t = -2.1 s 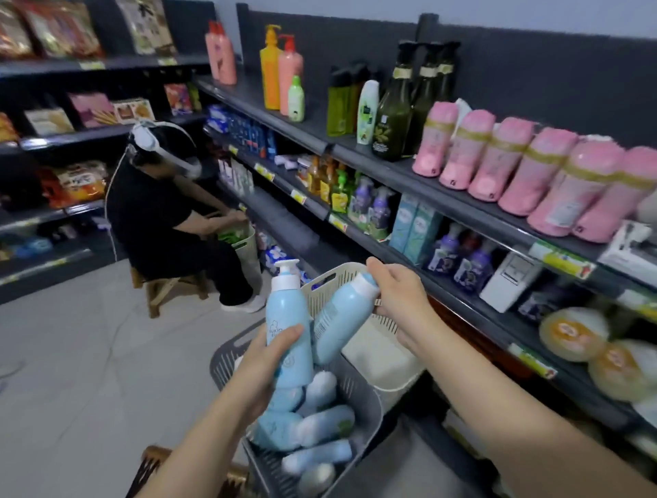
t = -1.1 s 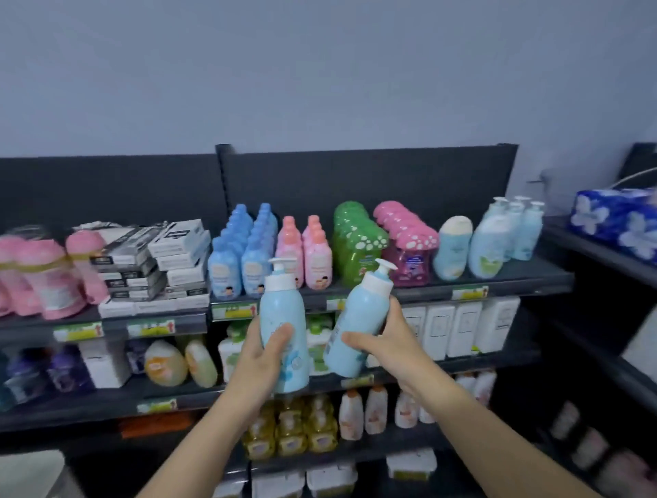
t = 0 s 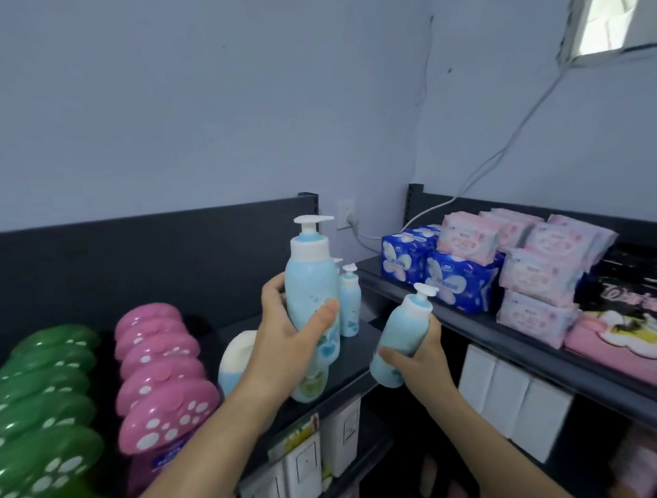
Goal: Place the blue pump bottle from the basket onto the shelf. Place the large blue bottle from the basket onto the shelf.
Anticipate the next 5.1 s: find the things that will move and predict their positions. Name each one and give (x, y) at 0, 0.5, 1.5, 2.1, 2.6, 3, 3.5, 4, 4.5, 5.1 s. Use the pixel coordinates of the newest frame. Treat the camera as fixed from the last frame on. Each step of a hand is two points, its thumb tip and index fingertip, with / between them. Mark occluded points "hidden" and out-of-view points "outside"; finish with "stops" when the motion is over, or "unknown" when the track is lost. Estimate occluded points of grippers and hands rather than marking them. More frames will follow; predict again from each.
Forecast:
light blue pump bottle: (312, 298) (370, 273) (355, 323) (352, 322) (350, 322) (356, 325) hidden hidden hidden hidden
light blue pump bottle: (402, 339) (381, 312) (371, 317) (367, 315) (366, 315) (381, 312) hidden hidden hidden hidden
left hand: (330, 301)/(300, 274) (379, 281)/(352, 259) (362, 332)/(335, 316) (355, 348)/(340, 310) (361, 352)/(332, 319) (384, 389)/(372, 374) unknown
right hand: (379, 353)/(417, 310) (367, 331)/(378, 293) (374, 347)/(368, 304) (367, 345)/(366, 308) (368, 344)/(367, 311) (379, 345)/(380, 326) outside unknown

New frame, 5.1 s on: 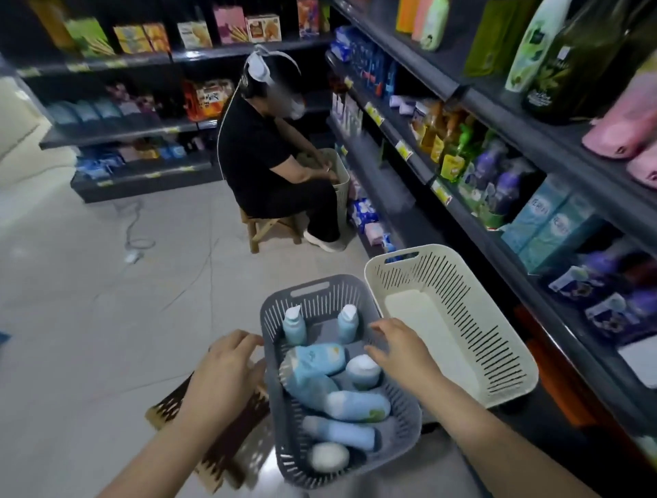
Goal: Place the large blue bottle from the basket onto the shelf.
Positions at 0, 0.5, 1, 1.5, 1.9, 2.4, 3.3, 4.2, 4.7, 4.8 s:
oval blue bottle with green label: (362, 372) (362, 372) (350, 371) (325, 337) (278, 319) (216, 329) (252, 314) (452, 483) hidden hidden
light blue pump bottle: (295, 327) (295, 327) (295, 327) (295, 327) (294, 327) (292, 327) (314, 307) outside hidden hidden
left hand: (267, 363)/(266, 345) (277, 337)/(277, 325) (292, 343)/(295, 332) (304, 338)/(300, 302) (285, 327)/(272, 308) (232, 327)/(212, 321) (267, 315)/(259, 312) outside/(471, 480) unknown
right hand: (365, 344)/(368, 326) (354, 364)/(354, 342) (358, 366)/(355, 351) (336, 319)/(337, 302) (311, 287)/(310, 279) (295, 326)/(286, 304) (326, 262)/(325, 260) outside unknown

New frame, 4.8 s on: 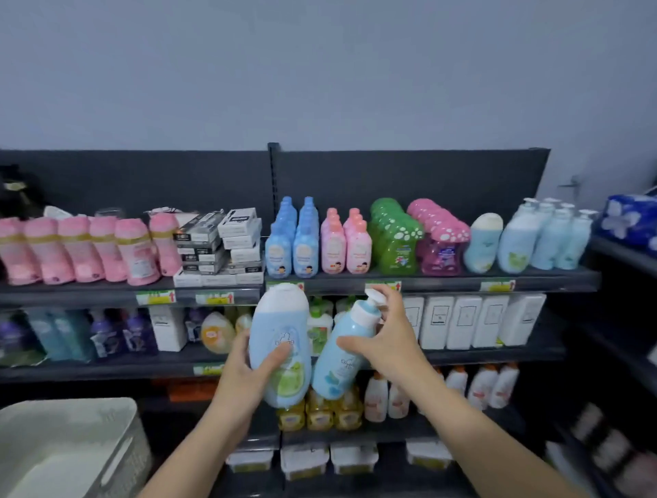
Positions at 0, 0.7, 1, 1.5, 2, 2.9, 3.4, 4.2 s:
oval blue bottle with green label: (280, 345) (451, 238) (490, 212) (527, 206) (561, 195) (566, 194) (562, 192) (566, 184)
light blue pump bottle: (345, 347) (519, 275) (546, 253) (596, 244) (609, 240) (598, 242) (587, 240) (581, 249)
left hand: (290, 347)/(274, 330) (460, 242)/(445, 223) (499, 218)/(479, 200) (533, 213)/(517, 193) (571, 200)/(550, 184) (576, 198)/(557, 184) (569, 197)/(555, 182) (578, 188)/(555, 173)
right hand: (337, 335)/(367, 284) (510, 271)/(540, 230) (539, 251)/(573, 213) (588, 240)/(620, 207) (598, 240)/(617, 205) (592, 240)/(599, 207) (582, 237)/(589, 205) (599, 185)/(609, 164)

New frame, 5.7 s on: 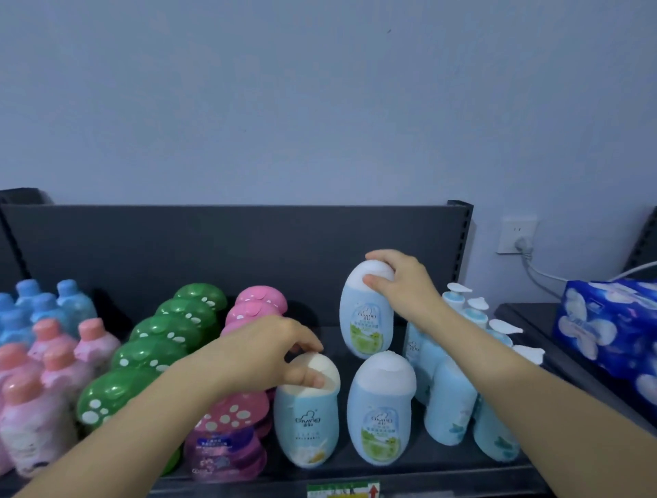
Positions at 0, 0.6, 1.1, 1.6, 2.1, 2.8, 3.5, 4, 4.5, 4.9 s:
oval blue bottle with green label: (366, 310) (358, 336) (366, 333) (395, 348) (392, 348) (380, 363) hidden hidden hidden hidden
left hand: (331, 379)/(329, 343) (334, 340)/(338, 339) (382, 365)/(368, 348) (391, 390)/(384, 354) (387, 388)/(381, 356) (195, 349)/(179, 333) unknown
right hand: (366, 275)/(364, 254) (358, 308)/(351, 293) (359, 305)/(349, 307) (377, 336)/(364, 338) (374, 338)/(363, 336) (344, 314)/(329, 286) outside unknown

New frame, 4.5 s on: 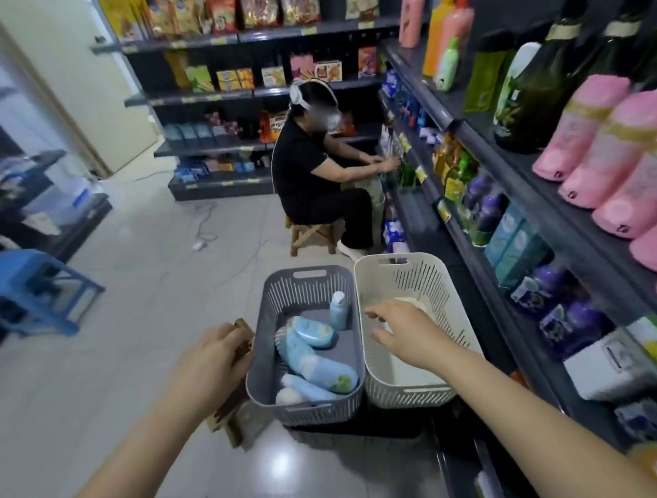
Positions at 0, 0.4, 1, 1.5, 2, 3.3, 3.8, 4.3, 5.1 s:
oval blue bottle with green label: (328, 374) (328, 374) (312, 368) (304, 333) (253, 296) (226, 321) (234, 278) (290, 237) hidden
oval blue bottle with green label: (310, 390) (310, 390) (310, 390) (310, 390) (310, 390) (306, 376) (296, 280) (339, 239) hidden
left hand: (256, 353)/(253, 339) (241, 343)/(240, 330) (253, 333)/(253, 322) (277, 317)/(277, 306) (255, 295)/(249, 298) (223, 325)/(220, 326) (228, 272)/(231, 280) (292, 228)/(297, 223) unknown
right hand: (369, 328)/(362, 308) (315, 324)/(315, 310) (312, 375)/(317, 360) (302, 334)/(307, 322) (284, 311)/(285, 309) (306, 390)/(315, 372) (289, 287)/(297, 287) (334, 235)/(343, 240) unknown

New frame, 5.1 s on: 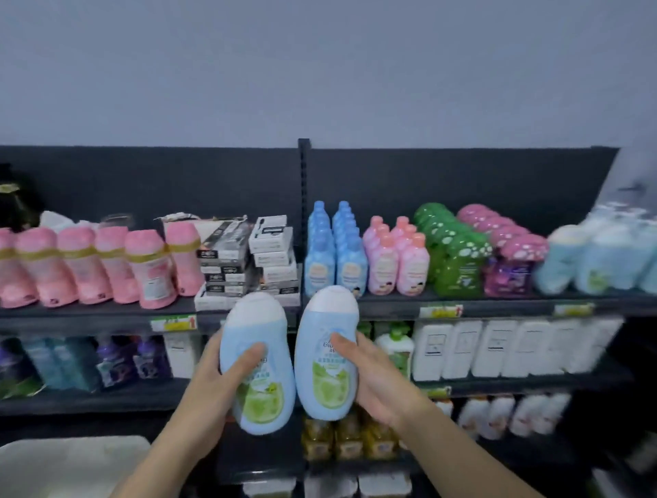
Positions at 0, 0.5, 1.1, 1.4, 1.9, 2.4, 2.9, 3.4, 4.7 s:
oval blue bottle with green label: (257, 363) (523, 269) (614, 174) (599, 167) (574, 206) (563, 223) (569, 223) (578, 225) (564, 237)
oval blue bottle with green label: (326, 353) (571, 311) outside outside outside (627, 158) (600, 158) (583, 162) (552, 219)
left hand: (262, 357)/(253, 323) (534, 256)/(497, 234) (623, 164)/(597, 141) (614, 145)/(597, 131) (584, 193)/(575, 183) (570, 220)/(563, 209) (576, 207)/(570, 216) (590, 210)/(576, 225) (551, 222)/(542, 212)
right hand: (329, 340)/(317, 330) (583, 297)/(556, 289) outside outside outside (652, 142)/(647, 136) (620, 143)/(610, 138) (599, 149)/(590, 145) (559, 203)/(543, 200)

